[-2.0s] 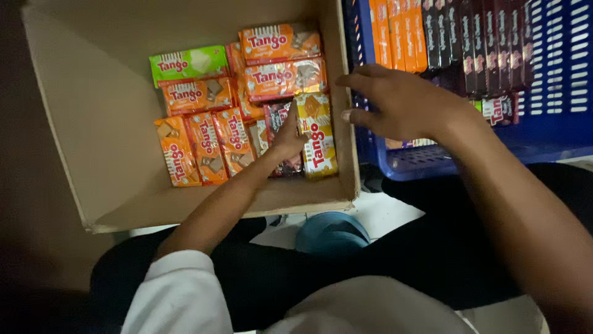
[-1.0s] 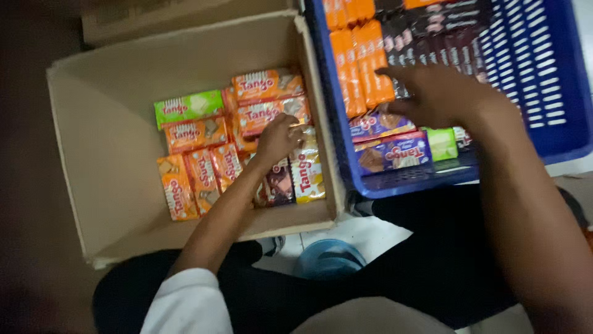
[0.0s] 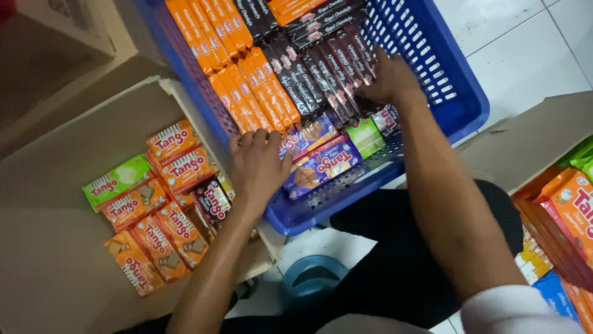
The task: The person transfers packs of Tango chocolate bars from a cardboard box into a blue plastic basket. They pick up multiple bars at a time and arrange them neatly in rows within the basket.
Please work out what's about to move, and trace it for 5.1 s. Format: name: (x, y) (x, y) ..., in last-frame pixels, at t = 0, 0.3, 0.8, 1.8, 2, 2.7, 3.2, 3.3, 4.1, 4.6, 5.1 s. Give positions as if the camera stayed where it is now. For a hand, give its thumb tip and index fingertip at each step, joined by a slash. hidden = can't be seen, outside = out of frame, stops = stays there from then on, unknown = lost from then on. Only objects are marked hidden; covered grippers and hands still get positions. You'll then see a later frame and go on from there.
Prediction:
stack of dark brown Tango packs: (359, 58) (358, 60) (356, 51) (327, 66) (217, 170) (119, 235) (177, 232) (184, 230) (199, 227) (190, 235) (190, 235)
left hand: (289, 152)/(277, 142) (291, 153)/(278, 142) (289, 154)/(276, 145) (275, 138)/(265, 135) (181, 149)/(191, 103) (115, 239)/(98, 233) (174, 236)/(164, 228) (180, 239)/(168, 226) (198, 227)/(197, 223) (175, 204)/(157, 197) (286, 171)/(279, 150)
right hand: (356, 92)/(376, 46) (357, 84)/(377, 58) (361, 81)/(350, 60) (340, 55)/outside (225, 153)/(205, 97) (166, 222)/(167, 194) (197, 196)/(197, 176) (197, 195)/(200, 176) (191, 197)/(204, 175) (193, 193)/(194, 173) (288, 74)/(289, 49)

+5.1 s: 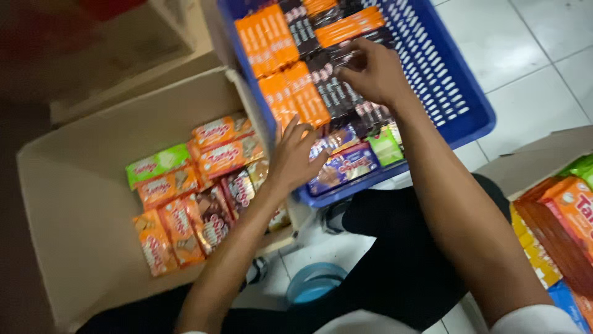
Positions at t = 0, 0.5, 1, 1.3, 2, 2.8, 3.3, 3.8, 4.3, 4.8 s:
stack of dark brown Tango packs: (357, 88) (357, 88) (360, 86) (375, 75) (187, 150) (168, 175) (182, 161) (196, 158) (191, 155) (186, 160)
left hand: (324, 153)/(320, 135) (339, 155)/(325, 134) (340, 154)/(325, 132) (339, 151)/(325, 131) (173, 155)/(179, 149) (162, 174)/(161, 176) (174, 161)/(175, 160) (198, 162)/(171, 155) (199, 154)/(177, 142) (269, 133)/(266, 113)
right hand: (338, 72)/(341, 54) (355, 122)/(377, 83) (359, 113)/(368, 74) (373, 90)/(385, 62) (219, 165)/(204, 113) (236, 161)/(243, 146) (231, 160)/(240, 149) (229, 160)/(238, 147) (239, 160)/(244, 149) (262, 82)/(264, 98)

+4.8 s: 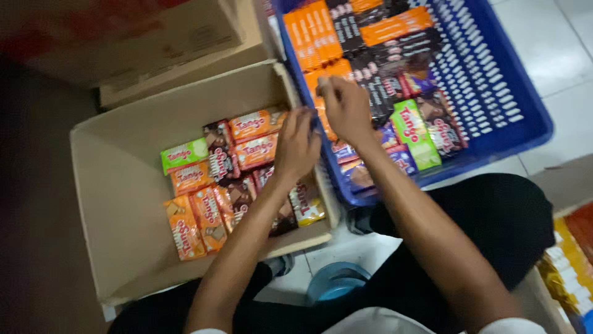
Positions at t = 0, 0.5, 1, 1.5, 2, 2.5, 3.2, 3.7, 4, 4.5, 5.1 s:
stack of black Tango Royal Chocolate packs: (373, 91) (373, 91) (371, 87) (378, 93) (391, 83) (349, 92) (152, 174) (189, 172) (188, 164) (198, 162) (195, 160)
left hand: (317, 132)/(316, 112) (363, 148)/(350, 133) (363, 149)/(352, 133) (361, 148)/(351, 135) (361, 146)/(349, 134) (318, 105)/(321, 85) (159, 176)/(136, 160) (193, 174)/(174, 167) (190, 168)/(173, 160) (200, 160)/(188, 157) (201, 161)/(179, 151)
right hand: (320, 81)/(318, 97) (380, 100)/(393, 87) (368, 107)/(380, 97) (368, 138)/(388, 91) (380, 100)/(401, 74) (385, 120)/(377, 80) (241, 165)/(236, 148) (244, 154)/(239, 142) (236, 153)/(237, 144) (243, 159)/(238, 149) (247, 153)/(242, 141)

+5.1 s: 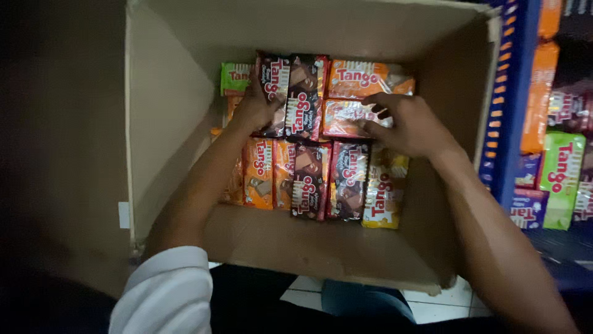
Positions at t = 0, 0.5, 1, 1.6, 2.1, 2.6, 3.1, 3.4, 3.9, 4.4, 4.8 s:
stack of orange Tango packs: (540, 97) (540, 97) (540, 97) (531, 83) (539, 85) outside (396, 194) (259, 156) (237, 149) (250, 155) (251, 158)
left hand: (278, 96)/(254, 71) (417, 122)/(416, 86) (548, 196)/(540, 166) (536, 195)/(534, 174) (539, 193)/(522, 174) (545, 181)/(537, 176) (388, 179)/(370, 137) (266, 143)/(224, 115) (241, 161)/(246, 130) (255, 161)/(263, 150) (255, 189)/(270, 154)
right hand: (367, 127)/(364, 105) (441, 88)/(447, 77) (537, 108)/(552, 89) (515, 113)/(506, 96) (507, 129)/(543, 81) outside (444, 221)/(460, 139) (412, 165)/(432, 126) (391, 151)/(401, 119) (394, 149)/(402, 115) (390, 150)/(396, 119)

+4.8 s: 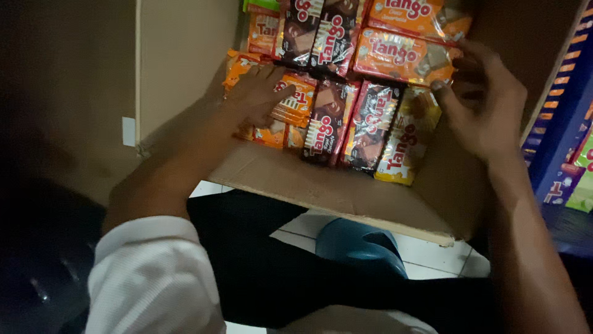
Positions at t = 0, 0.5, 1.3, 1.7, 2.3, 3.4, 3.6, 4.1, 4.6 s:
stack of orange Tango packs: (270, 88) (272, 82) (258, 79) stops
stack of orange Tango packs: (581, 36) (581, 36) (581, 36) (581, 36) (560, 19) outside outside (397, 199) (272, 122)
left hand: (269, 124)/(291, 88) (276, 99)/(304, 77) (341, 104)/(360, 75) (555, 156)/(570, 123) (553, 164)/(590, 108) (549, 149)/(577, 108) (582, 75)/(550, 18) (333, 204)/(438, 142) (252, 153)/(262, 97)
right hand: (438, 85)/(457, 44) (437, 82)/(452, 40) (496, 61)/(521, 17) outside (508, 62)/(562, 18) outside outside (406, 163)/(420, 43) (432, 120)/(446, 62)

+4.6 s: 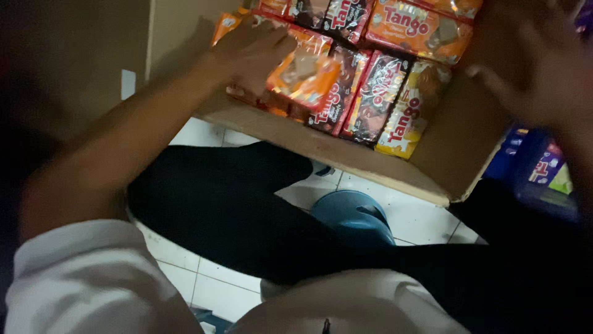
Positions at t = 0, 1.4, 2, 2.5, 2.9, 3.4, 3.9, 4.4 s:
stack of orange Tango packs: (298, 72) (268, 80) (267, 71) stops
stack of black Tango Royal Chocolate packs: outside outside outside outside outside outside outside (558, 11)
left hand: (274, 105)/(290, 44) (281, 103)/(316, 89) (374, 71)/(388, 52) outside outside outside outside (563, 4)/outside
right hand: (474, 69)/(499, 6) (467, 77)/(495, 28) (501, 33)/outside outside outside outside outside outside

